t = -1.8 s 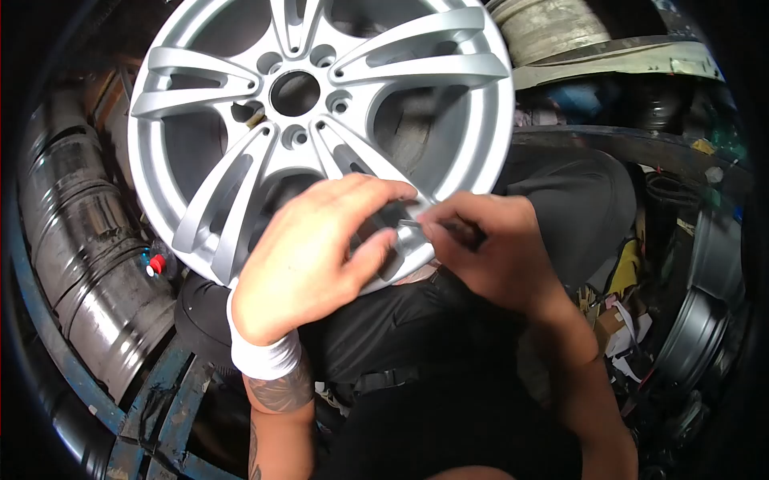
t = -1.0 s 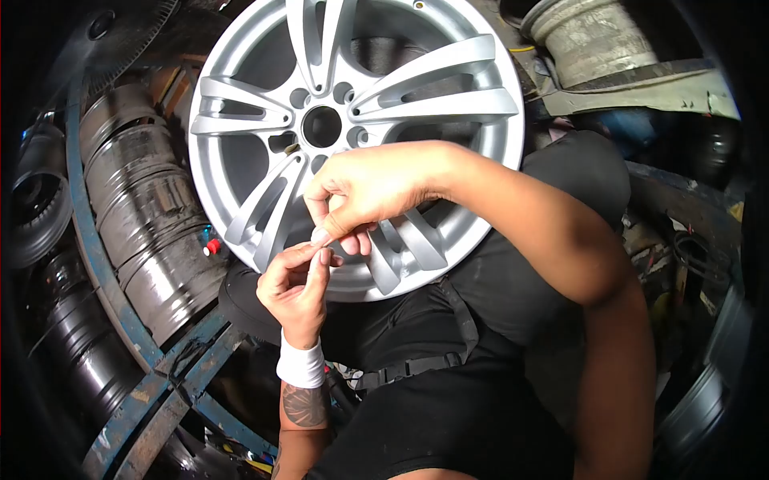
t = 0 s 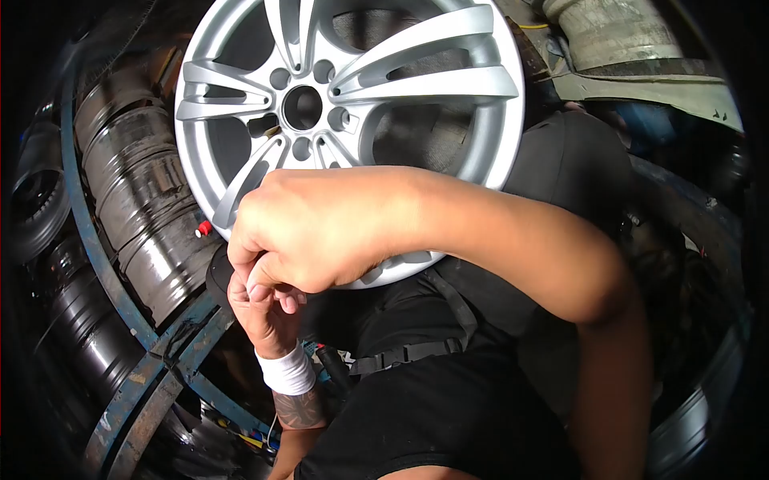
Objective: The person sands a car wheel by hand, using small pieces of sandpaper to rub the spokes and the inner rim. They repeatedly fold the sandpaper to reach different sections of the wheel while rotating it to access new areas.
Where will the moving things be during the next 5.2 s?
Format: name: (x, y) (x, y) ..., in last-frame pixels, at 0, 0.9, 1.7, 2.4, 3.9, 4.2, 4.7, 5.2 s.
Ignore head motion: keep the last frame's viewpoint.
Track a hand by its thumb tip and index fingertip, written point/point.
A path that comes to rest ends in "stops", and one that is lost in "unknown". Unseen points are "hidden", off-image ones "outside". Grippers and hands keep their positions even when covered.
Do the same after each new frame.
left hand: (253, 281)/(263, 267) (378, 299)/(368, 284) (368, 296)/(370, 272) (377, 288)/(373, 277) (376, 284)/(372, 277) stops
right hand: (264, 286)/(266, 284) (396, 268)/(369, 226) (413, 260)/(392, 243) (374, 239)/(352, 206) outside outside outside outside

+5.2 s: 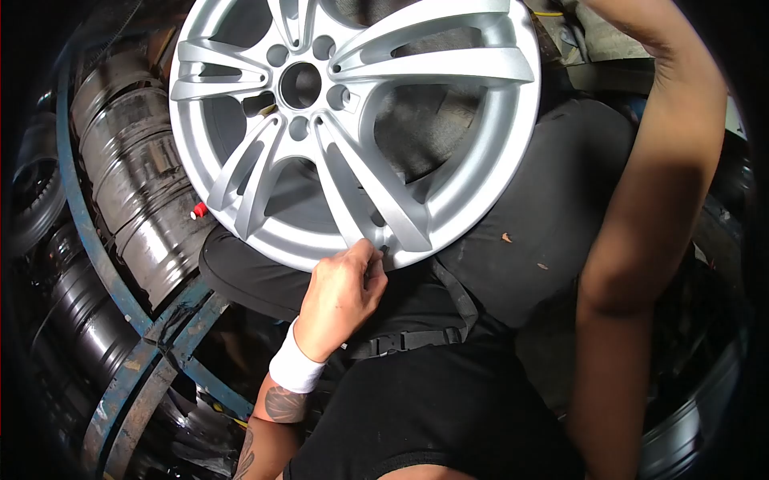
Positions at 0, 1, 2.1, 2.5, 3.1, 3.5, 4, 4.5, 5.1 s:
small gray sandpaper with yellow backing: (380, 250) (382, 247) (380, 253) (381, 250) (378, 249) (381, 251) (336, 180) (279, 89) (287, 115)
left hand: (378, 272)/(373, 263) (377, 266)/(377, 259) (367, 275)/(368, 262) (379, 264)/(375, 256) (371, 271)/(380, 255) (376, 269)/(382, 256) (245, 197)/(249, 177) (263, 100)/(293, 98) (241, 108)/(267, 108)
right hand: outside outside outside outside outside outside (416, 10)/outside (276, 100)/(277, 76) (274, 113)/(287, 87)

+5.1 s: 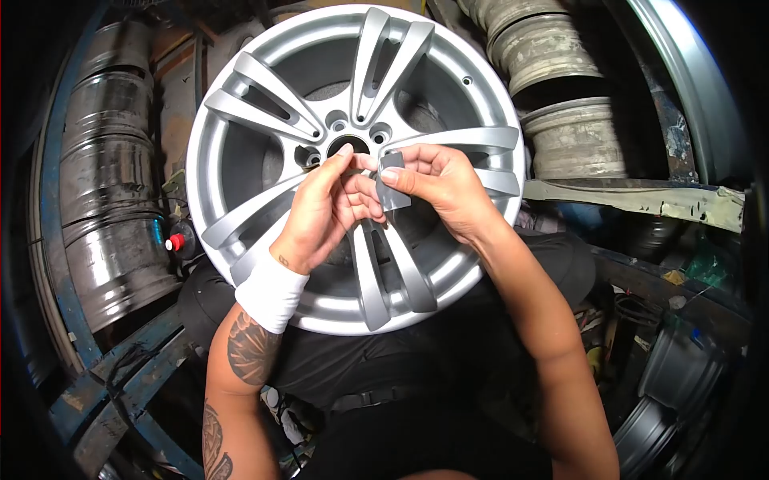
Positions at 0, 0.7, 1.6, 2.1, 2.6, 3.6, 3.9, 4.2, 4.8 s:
small gray sandpaper with yellow backing: (393, 181) (401, 189) (394, 192) (391, 198) (397, 200) (392, 198) (382, 196) (387, 193) (376, 168)
left hand: (359, 157)/(375, 168) (385, 187)/(394, 167) (381, 176)/(385, 164) (380, 170)/(381, 163) (377, 170)/(381, 165) (384, 179)/(381, 169) (378, 172)/(376, 165) (383, 177)/(379, 169) (375, 173)/(357, 145)
right hand: (387, 175)/(387, 158) (408, 185)/(413, 176) (398, 174)/(391, 162) (398, 176)/(391, 167) (401, 175)/(392, 166) (397, 178)/(396, 172) (396, 189)/(394, 179) (400, 180)/(392, 178) (391, 184)/(394, 173)

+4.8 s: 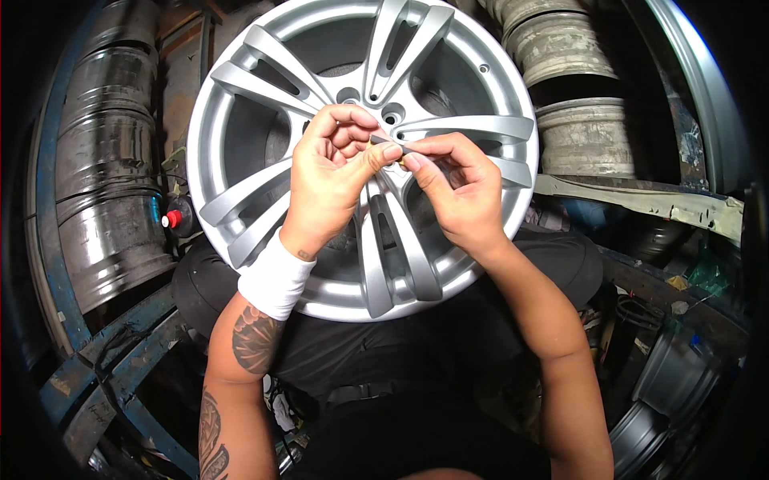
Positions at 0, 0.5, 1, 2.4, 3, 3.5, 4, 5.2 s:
silver alloy car wheel: (359, 134) (359, 134) (359, 134) (359, 134) (359, 134) (360, 136) (360, 171) (364, 204)
small gray sandpaper with yellow backing: (392, 145) (395, 150) (406, 155) (428, 206) (411, 292) (404, 300) (428, 311) (447, 329)
left hand: (392, 149)/(373, 120) (392, 158)/(378, 114) (397, 163)/(385, 115) (414, 196)/(404, 181) (360, 154)/(331, 158) (328, 146)/(284, 162) (327, 198)/(285, 208) (327, 244)/(292, 253)
right hand: (407, 163)/(411, 151) (414, 172)/(417, 160) (419, 164)/(419, 145) (429, 219)/(432, 202) (426, 303)/(420, 293) (420, 312)/(422, 315) (440, 320)/(438, 314) (450, 343)/(454, 342)

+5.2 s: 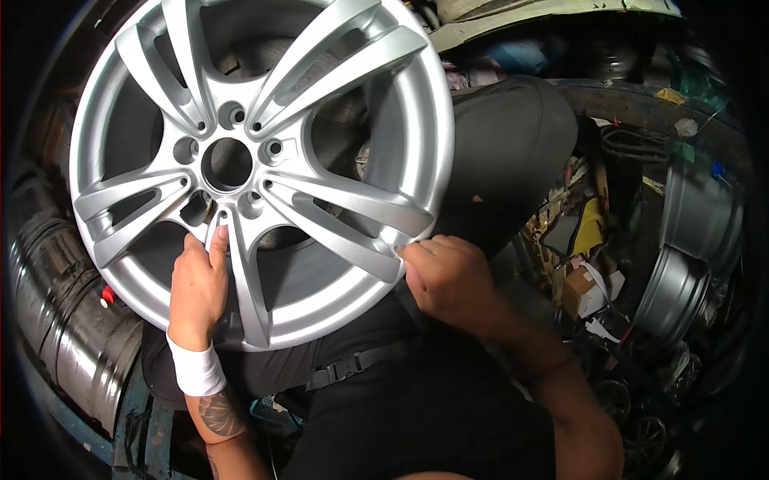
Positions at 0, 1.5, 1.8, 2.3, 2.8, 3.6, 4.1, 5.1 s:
small gray sandpaper with yellow backing: (398, 250) (397, 252) (398, 252) (394, 249) (403, 251) (394, 252) (375, 242) (302, 249)
left hand: (220, 227)/(204, 256) (221, 232)/(204, 259) (221, 232)/(203, 258) (222, 235)/(201, 262) (223, 238)/(201, 265) (209, 237)/(193, 252) (307, 265)/(308, 241) (300, 267)/(291, 244)
right hand: (412, 265)/(414, 262) (410, 270)/(418, 269) (412, 271)/(409, 262) (414, 270)/(409, 262) (416, 265)/(409, 258) (406, 268)/(402, 260) (389, 251)/(369, 236) (314, 252)/(309, 234)

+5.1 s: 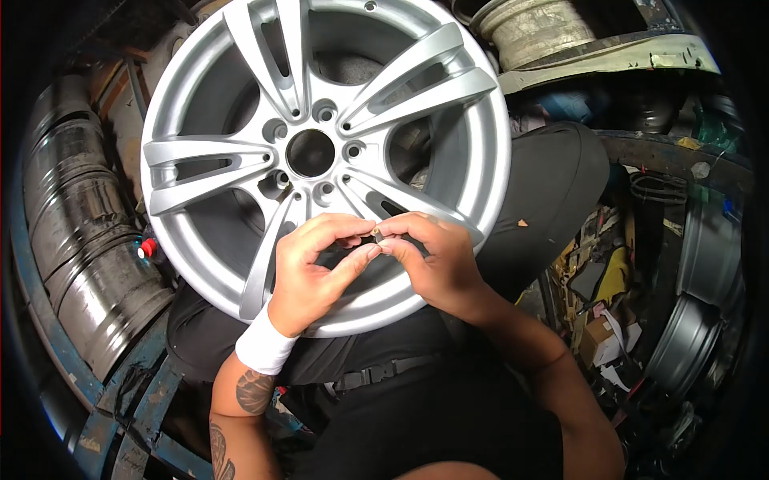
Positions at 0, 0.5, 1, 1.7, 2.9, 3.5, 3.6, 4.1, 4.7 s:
small gray sandpaper with yellow backing: (376, 235) (368, 242) (396, 259) (459, 272) (459, 271) (458, 271) (463, 274) (465, 268) (460, 273)
left hand: (371, 250)/(369, 227) (365, 253)/(362, 240) (386, 268)/(385, 247) (363, 240)/(357, 221) (362, 247)/(357, 224) (361, 251)/(358, 224) (361, 251)/(358, 225) (363, 253)/(360, 229) (363, 254)/(362, 230)
right hand: (384, 241)/(384, 224) (372, 256)/(375, 239) (415, 265)/(415, 257) (454, 271)/(460, 269) stops

